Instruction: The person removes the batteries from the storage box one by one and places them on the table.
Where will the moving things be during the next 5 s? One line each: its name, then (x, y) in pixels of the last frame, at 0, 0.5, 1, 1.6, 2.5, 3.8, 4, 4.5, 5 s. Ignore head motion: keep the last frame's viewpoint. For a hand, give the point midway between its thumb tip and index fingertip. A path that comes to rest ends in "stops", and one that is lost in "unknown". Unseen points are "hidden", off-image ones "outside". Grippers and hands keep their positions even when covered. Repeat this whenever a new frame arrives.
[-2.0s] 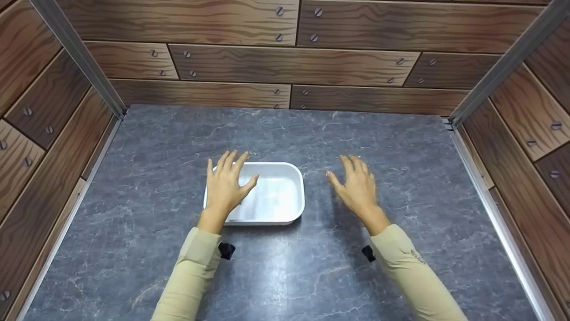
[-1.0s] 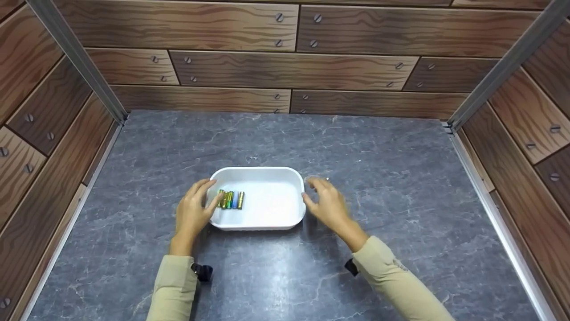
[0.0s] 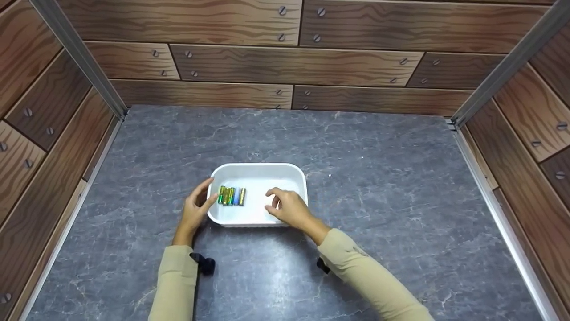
white plastic storage box: (257, 194) (263, 194) (274, 194) stops
gold and black battery: (242, 196) (242, 196) (257, 196) (257, 196) (259, 195) (286, 188) (294, 189) (311, 187) (327, 187)
left hand: (226, 190) (231, 190) (243, 190) (243, 193) stops
right hand: (275, 204) (266, 207) (267, 200) (267, 200) (268, 199) (293, 193) (301, 193) (316, 192) (332, 192)

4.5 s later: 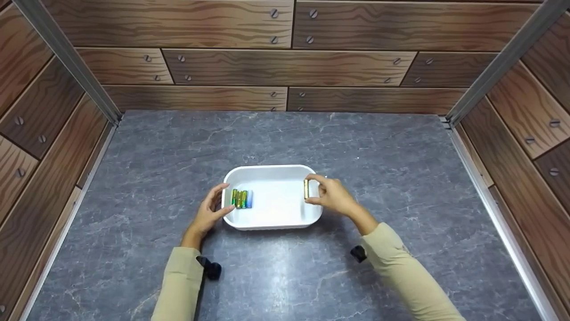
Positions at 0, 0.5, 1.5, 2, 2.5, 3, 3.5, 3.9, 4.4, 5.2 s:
gold and black battery: (306, 189) (323, 189) (325, 198) stops
right hand: (313, 194) (328, 193) (332, 202) (333, 203) (332, 196) (328, 189) (309, 193) (295, 201) (282, 211) (266, 210)

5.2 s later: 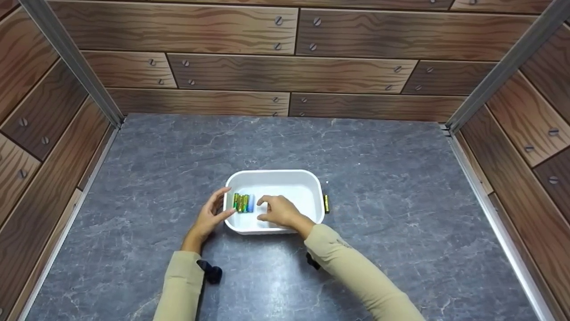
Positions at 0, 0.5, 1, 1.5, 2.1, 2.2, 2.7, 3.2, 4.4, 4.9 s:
light blue battery: (251, 203) (251, 203) (252, 204) (252, 204) (256, 202) (256, 202) (260, 203) (266, 200) (293, 197) (307, 194)
right hand: (267, 215) (261, 206) (261, 207) (262, 209) (264, 206) (265, 206) (268, 207) (274, 204) (300, 201) (313, 198)

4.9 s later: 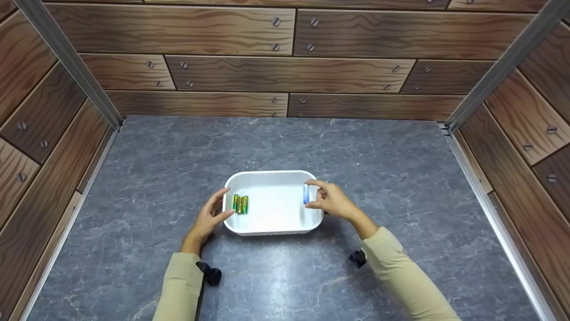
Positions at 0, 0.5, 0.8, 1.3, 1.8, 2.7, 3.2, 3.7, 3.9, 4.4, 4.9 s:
light blue battery: (306, 194) (316, 195) (321, 194) (329, 197) (331, 202) stops
right hand: (312, 199) (322, 199) (327, 198) (335, 201) (337, 206) (341, 208) (341, 205) (336, 199) (333, 197) (317, 201) (301, 204)

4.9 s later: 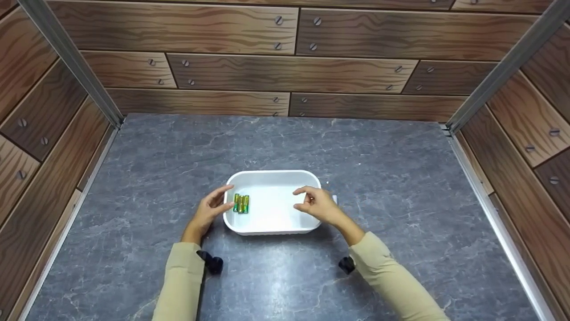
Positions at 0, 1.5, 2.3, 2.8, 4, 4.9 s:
green and gold battery: (246, 204) (246, 204) (246, 204) (246, 204) (253, 203) (263, 198)
right hand: (302, 204) (263, 210) (256, 207) (256, 208) (261, 207) (272, 202)

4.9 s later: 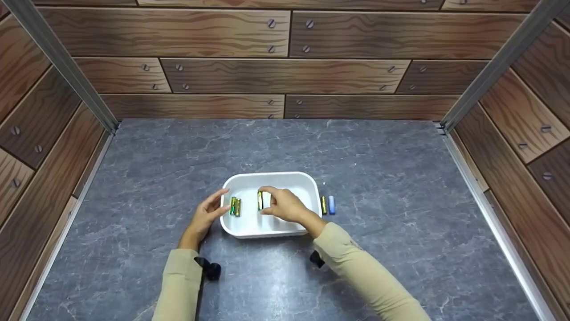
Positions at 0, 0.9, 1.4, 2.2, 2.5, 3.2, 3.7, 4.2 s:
green and gold battery: (260, 201) (283, 201) (299, 200) (321, 200) (327, 200) (338, 202) stops
right hand: (269, 205) (291, 205) (305, 205) (326, 205) (334, 205) (343, 205) stops

